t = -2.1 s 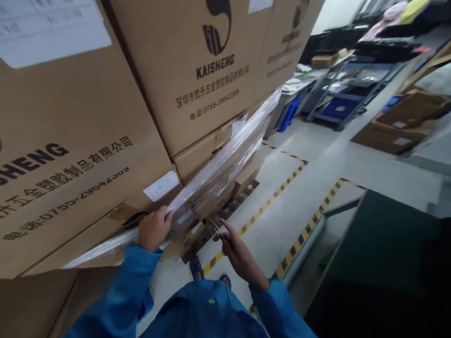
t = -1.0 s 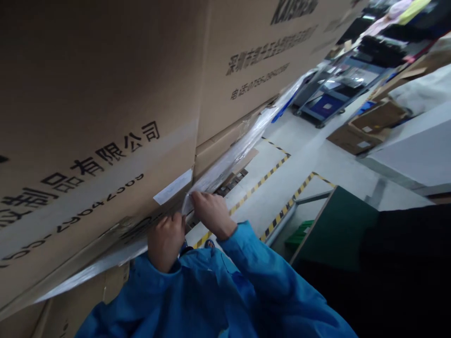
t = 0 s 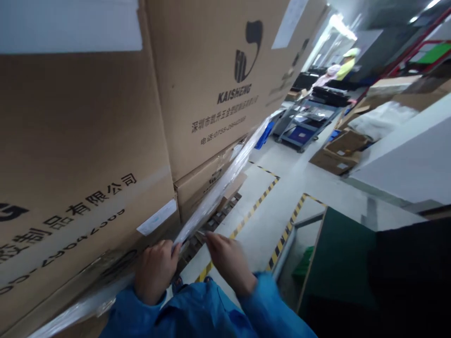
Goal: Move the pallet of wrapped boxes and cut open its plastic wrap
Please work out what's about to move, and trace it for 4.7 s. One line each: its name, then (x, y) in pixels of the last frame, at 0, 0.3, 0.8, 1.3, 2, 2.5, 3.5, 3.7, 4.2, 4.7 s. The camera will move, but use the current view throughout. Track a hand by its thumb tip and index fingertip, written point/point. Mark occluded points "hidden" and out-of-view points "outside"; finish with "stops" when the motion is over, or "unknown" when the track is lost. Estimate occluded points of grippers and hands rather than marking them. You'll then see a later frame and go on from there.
clear plastic stretch wrap: (206, 207) (207, 208) (200, 204) (197, 216) (200, 213) (201, 209) (209, 203) (202, 208) (203, 209) (198, 215)
small silver metal tweezers: (203, 234) (210, 242) (206, 240) (202, 239) (206, 242) (189, 234) (172, 221) (194, 231) (182, 228) (215, 233)
left hand: (173, 244)/(167, 255) (171, 246)/(171, 248) (171, 243)/(168, 253) (172, 242)/(169, 256) (177, 239)/(170, 256) (173, 235)/(172, 243) (177, 237)/(173, 244) (175, 232)/(173, 240) (178, 238)/(177, 244) (178, 238)/(177, 249)
right hand: (202, 237)/(202, 242) (201, 235)/(200, 240) (191, 237)/(192, 242) (194, 236)/(195, 241) (198, 235)/(200, 242) (192, 231)/(195, 236) (177, 224)/(180, 229) (194, 230)/(197, 236) (182, 229)/(183, 240) (210, 232)/(211, 238)

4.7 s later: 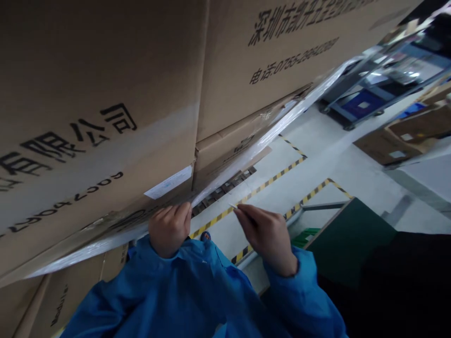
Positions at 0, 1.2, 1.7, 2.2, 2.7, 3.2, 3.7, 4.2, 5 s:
clear plastic stretch wrap: (215, 184) (223, 176) (233, 166) (244, 169) (241, 163) (240, 177) (275, 178) (282, 162) (254, 175)
small silver metal tweezers: (233, 207) (205, 190) (208, 186) (209, 179) (204, 176) (222, 195) (210, 194) (197, 192) (204, 193)
left hand: (191, 205)/(187, 215) (189, 204)/(187, 210) (193, 197)/(191, 201) (146, 198)/(153, 195) (173, 193)/(172, 188) (181, 208)/(180, 206) (180, 199)/(168, 210) (186, 186)/(170, 204) (190, 200)/(183, 211)
right hand: (229, 207)/(227, 211) (202, 191)/(206, 196) (200, 190)/(201, 191) (205, 186)/(200, 178) (192, 178)/(191, 186) (210, 194)/(204, 208) (207, 192)/(200, 193) (197, 192)/(188, 186) (207, 200)/(200, 204)

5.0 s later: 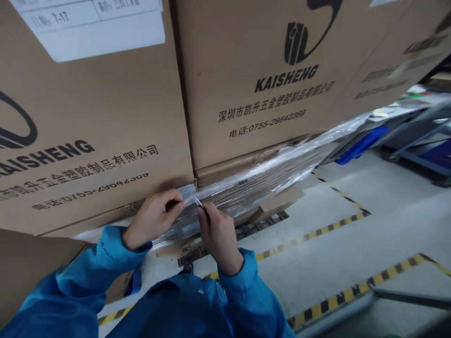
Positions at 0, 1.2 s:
small silver metal tweezers: (199, 204) (196, 214)
left hand: (185, 202)/(181, 211) (190, 213)/(187, 222)
right hand: (199, 208)/(196, 213) (198, 210)/(198, 229)

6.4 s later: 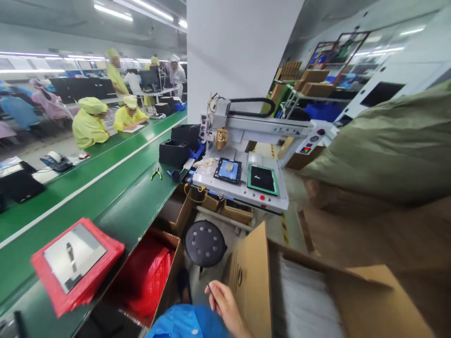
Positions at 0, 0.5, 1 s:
small silver metal tweezers: (211, 289) (208, 222) (226, 190)
right hand: (212, 282)/(204, 294) (211, 214)/(204, 227) (227, 186)/(221, 196)

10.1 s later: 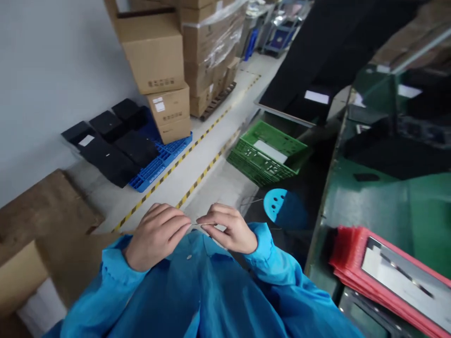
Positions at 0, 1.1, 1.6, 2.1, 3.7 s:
thin black cutter blade: hidden (248, 69) (247, 56) hidden (235, 35)
left hand: (187, 220)/(188, 225) (207, 91)/(207, 96) unknown
right hand: (202, 224)/(196, 223) (253, 64)/(246, 75) (248, 50)/(242, 64) unknown

